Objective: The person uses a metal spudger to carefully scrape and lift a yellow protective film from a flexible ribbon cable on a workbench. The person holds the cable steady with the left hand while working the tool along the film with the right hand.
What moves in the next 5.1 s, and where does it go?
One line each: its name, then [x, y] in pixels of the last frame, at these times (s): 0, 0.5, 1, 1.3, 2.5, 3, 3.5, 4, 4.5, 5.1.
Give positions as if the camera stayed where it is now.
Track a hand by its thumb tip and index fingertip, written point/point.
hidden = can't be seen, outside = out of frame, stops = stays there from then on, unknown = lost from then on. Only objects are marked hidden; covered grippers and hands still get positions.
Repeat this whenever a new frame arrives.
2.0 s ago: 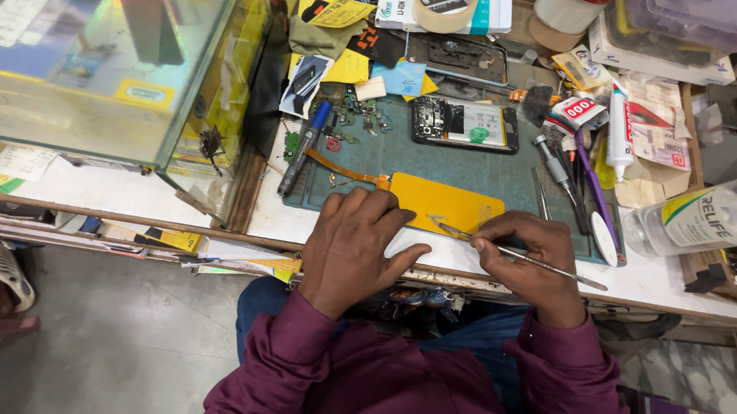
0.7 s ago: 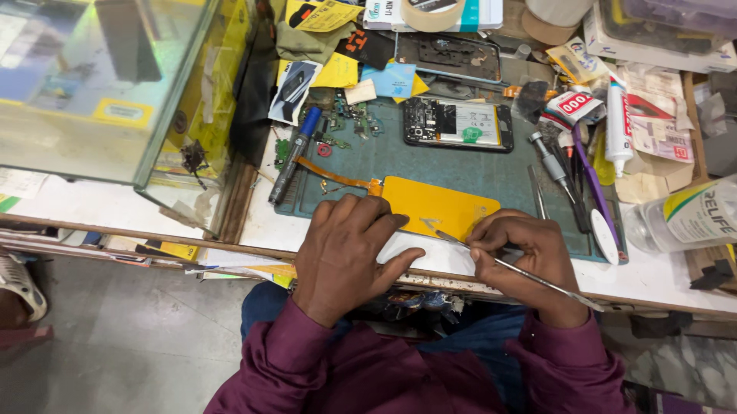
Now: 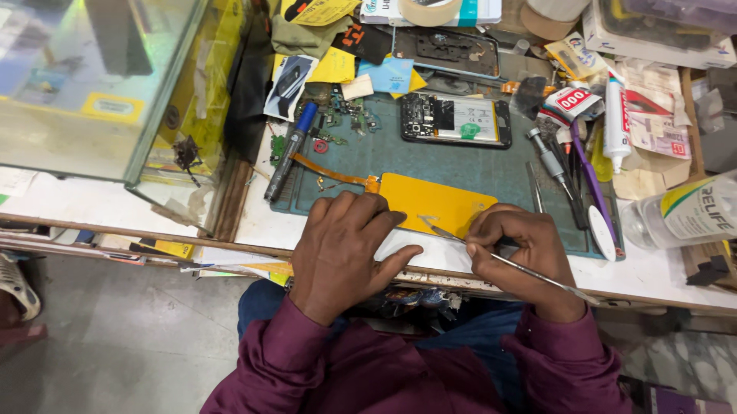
metal spudger: [514, 265] [512, 264] [511, 262] [515, 263] [508, 249] [501, 245] [503, 250] [500, 248] stops
right hand: [473, 252]/[488, 251] [472, 251]/[487, 251] [472, 252]/[489, 253] [473, 251]/[492, 252] [468, 237]/[467, 230] [461, 235]/[460, 231] [461, 238]/[467, 238] stops

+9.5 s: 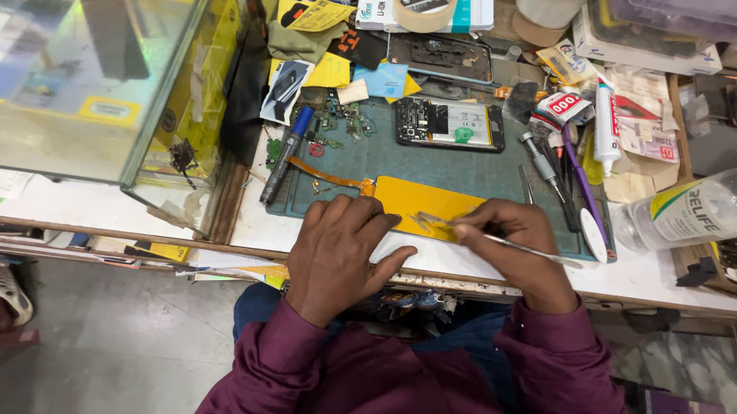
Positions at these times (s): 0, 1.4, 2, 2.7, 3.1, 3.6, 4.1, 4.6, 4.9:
metal spudger: [500, 240] [492, 243] [510, 252] [500, 254] [511, 259] [503, 255] [511, 258] [514, 262] [516, 261]
right hand: [463, 230]/[465, 230] [455, 239]/[458, 239] [467, 247]/[479, 246] [463, 248]/[476, 248] [466, 252]/[483, 251] stops

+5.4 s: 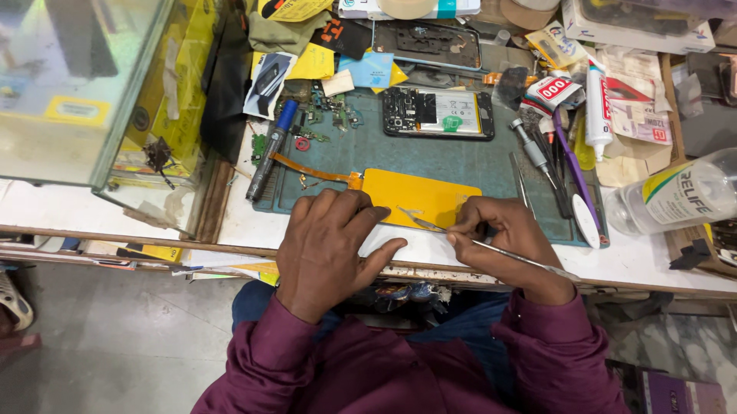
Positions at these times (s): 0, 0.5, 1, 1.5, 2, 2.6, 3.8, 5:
metal spudger: [496, 250] [487, 244] [491, 244] [479, 240] stops
right hand: [456, 243]/[470, 244] [446, 237]/[460, 238] [444, 236]/[463, 238] [442, 233]/[447, 235] [438, 231]/[444, 232] [438, 229]/[445, 232] stops

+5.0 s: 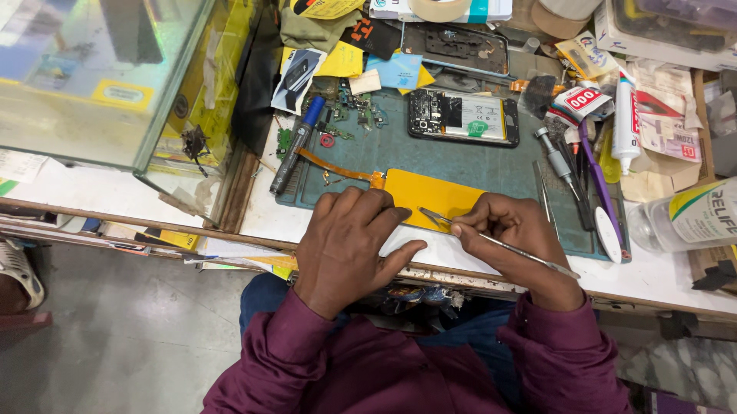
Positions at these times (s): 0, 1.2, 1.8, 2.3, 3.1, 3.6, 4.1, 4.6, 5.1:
metal spudger: [500, 243] [506, 220] [515, 193] [536, 209] [538, 211] [528, 216] [525, 219] stops
left hand: [421, 246]/[403, 215] [444, 232]/[436, 215] [428, 227]/[414, 207] [403, 210]/[400, 195] [439, 279]/[426, 201] [415, 224]/[403, 187] [410, 219]/[403, 193] stops
right hand: [463, 234]/[469, 235] [495, 222]/[493, 221] [502, 199]/[503, 181] [501, 204]/[500, 199] [492, 202]/[490, 194] [486, 210]/[488, 200] [476, 216]/[480, 209] [471, 216]/[476, 207] [474, 216]/[476, 204]

